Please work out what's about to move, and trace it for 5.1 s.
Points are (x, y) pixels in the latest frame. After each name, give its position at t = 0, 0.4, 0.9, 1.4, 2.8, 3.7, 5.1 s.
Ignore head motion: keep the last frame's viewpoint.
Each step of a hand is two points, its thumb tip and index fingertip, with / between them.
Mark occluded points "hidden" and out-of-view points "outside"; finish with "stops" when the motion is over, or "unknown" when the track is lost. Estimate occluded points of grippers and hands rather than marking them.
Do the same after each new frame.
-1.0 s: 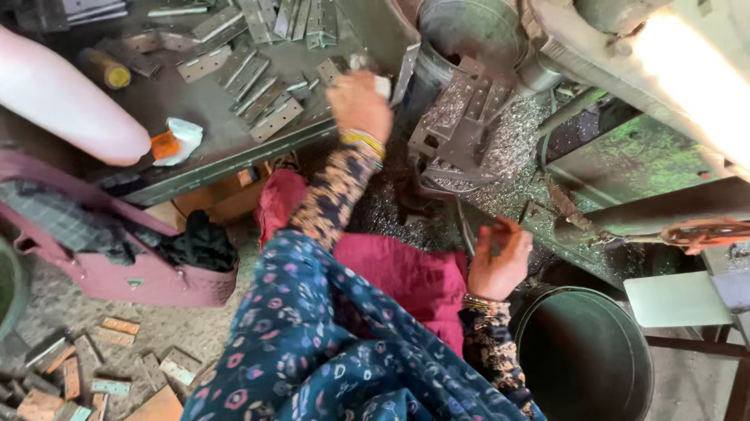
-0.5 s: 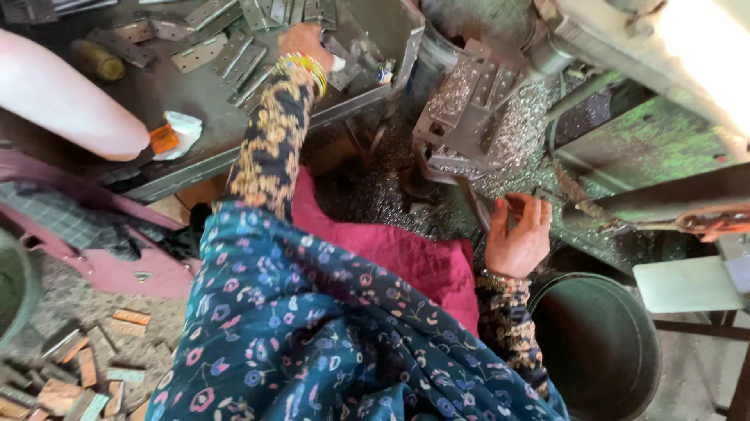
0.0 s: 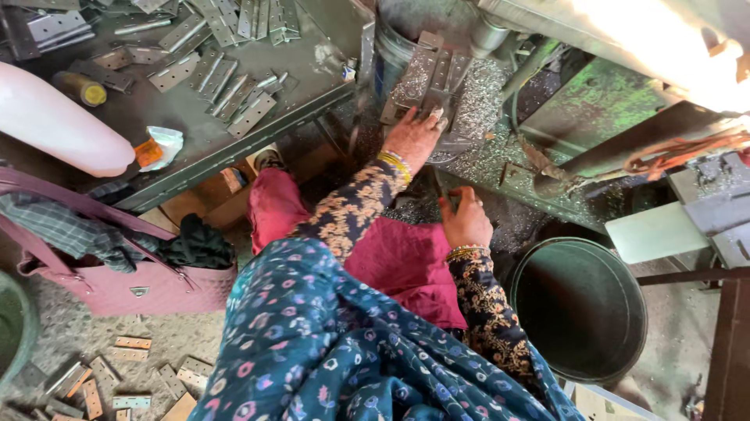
steel hinge with holes: (435, 105) (432, 88) (433, 79) (430, 74) (431, 95) (429, 84) hidden
metal drill press lever: (442, 189) (440, 192) (436, 214) (436, 208) (440, 188) (440, 202) (450, 198)
left hand: (417, 132)/(424, 117) (437, 127)/(430, 122) (442, 110)/(435, 108) (444, 98)/(441, 87) (440, 132)/(432, 125) (437, 114)/(434, 111) (315, 105)/(296, 93)
right hand: (441, 200)/(457, 194) (432, 212)/(451, 205) (438, 221)/(452, 220) (436, 218)/(447, 223) (435, 201)/(454, 196) (431, 222)/(446, 225) (463, 193)/(479, 186)

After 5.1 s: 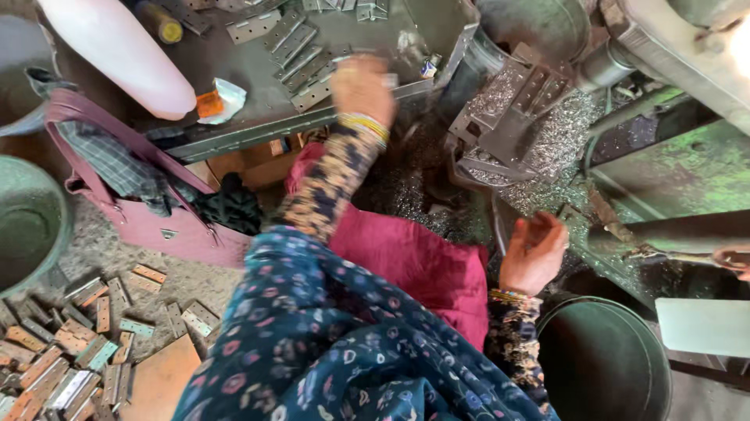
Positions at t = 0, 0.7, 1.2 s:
steel hinge with holes: (312, 94) (466, 99) (508, 112)
metal drill press lever: (498, 225) (489, 208) (489, 213)
left hand: (382, 89)/(367, 72) (442, 82)/(448, 67) (508, 143)/(503, 135)
right hand: (514, 224)/(533, 220) (491, 220)/(504, 218) (478, 223)/(501, 225)

